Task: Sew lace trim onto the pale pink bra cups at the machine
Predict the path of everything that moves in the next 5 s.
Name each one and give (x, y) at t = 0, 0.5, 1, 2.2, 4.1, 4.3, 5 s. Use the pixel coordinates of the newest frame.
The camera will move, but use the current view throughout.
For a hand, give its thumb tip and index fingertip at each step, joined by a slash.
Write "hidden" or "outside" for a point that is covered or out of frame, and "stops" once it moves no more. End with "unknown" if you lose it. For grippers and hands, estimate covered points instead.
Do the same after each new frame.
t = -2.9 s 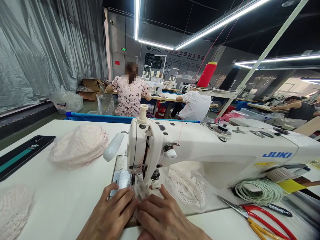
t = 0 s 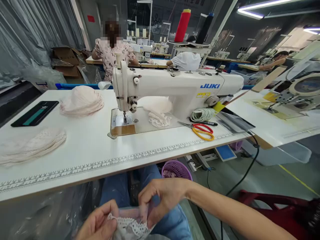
pale pink bra cup with lace trim and sheer mesh: (130, 227) (131, 239) (132, 238) (124, 226) (136, 205) (132, 212) (135, 216)
right hand: (152, 236)/(148, 227) outside/(150, 237) (157, 238)/(152, 230) (138, 232)/(135, 226) (143, 218)/(142, 199) (135, 212)/(135, 202) (145, 206)/(143, 210)

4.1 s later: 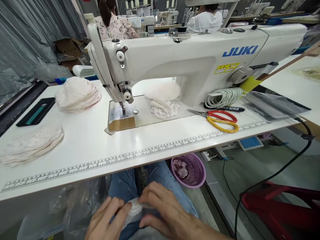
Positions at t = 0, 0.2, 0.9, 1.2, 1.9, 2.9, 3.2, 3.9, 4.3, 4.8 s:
pale pink bra cup with lace trim and sheer mesh: (134, 210) (130, 217) (132, 225) (134, 223) (141, 239) (137, 234) (136, 236) (131, 239) (132, 239) outside
right hand: (142, 227)/(142, 204) (133, 218)/(134, 205) (143, 215)/(142, 215) (165, 191)/(165, 197) outside/(157, 238) (161, 237)/(154, 230) (157, 239)/(152, 234) outside/(136, 233) outside/(138, 237) outside

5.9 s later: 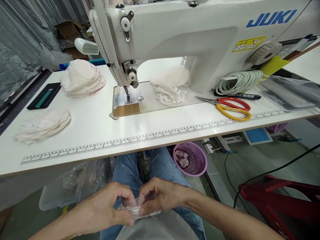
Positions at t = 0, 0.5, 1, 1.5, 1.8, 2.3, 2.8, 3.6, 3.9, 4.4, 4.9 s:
pale pink bra cup with lace trim and sheer mesh: (135, 212) (138, 215) (137, 214) (128, 208) (135, 123) (138, 115) (136, 108) (133, 101) (131, 95) (132, 97) (132, 98)
left hand: (133, 221)/(132, 211) (130, 220)/(123, 216) (129, 221)/(120, 218) (112, 223)/(107, 221) (122, 130)/(116, 136) (129, 112)/(132, 119) (123, 110)/(133, 109) (125, 102)/(131, 100) (123, 98)/(131, 100) (122, 98)/(130, 101) (126, 100)/(130, 102)
right hand: (140, 219)/(139, 215) (157, 223)/(152, 215) (156, 212)/(148, 205) (151, 212)/(147, 207) (155, 118)/(152, 128) (134, 109)/(135, 111) (137, 103)/(137, 102) (134, 98)/(132, 97) (134, 106)/(133, 106) (135, 101)/(137, 105) (133, 102)/(136, 105)

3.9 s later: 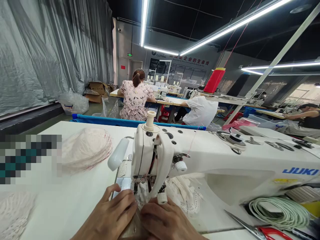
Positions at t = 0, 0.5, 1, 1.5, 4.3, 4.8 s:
pale pink lace bra cup: (184, 195) (184, 195) (184, 195) (184, 195) (184, 195) (178, 207)
left hand: (130, 212)/(139, 206) (127, 205)/(135, 204) (131, 204)/(135, 205) (132, 206)/(135, 210) unknown
right hand: outside/(140, 221) (145, 216)/(145, 218) (143, 218)/(146, 222) (149, 217)/(146, 229) unknown

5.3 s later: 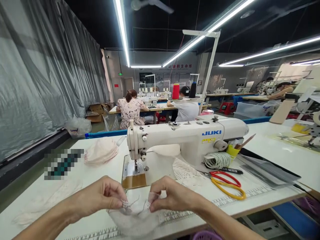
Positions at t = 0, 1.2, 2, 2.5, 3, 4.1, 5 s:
pale pink bra cup with lace trim and sheer mesh: (136, 217) (137, 202) (133, 207) (135, 211) (132, 208) (134, 204) (135, 208)
left hand: (128, 205)/(128, 207) (116, 219)/(127, 218) (123, 239)/(131, 237) unknown
right hand: (146, 218)/(149, 213) (146, 232)/(152, 228) (141, 214)/(142, 217) (143, 211)/(144, 215) (143, 211)/(143, 216) (145, 214)/(139, 217) outside

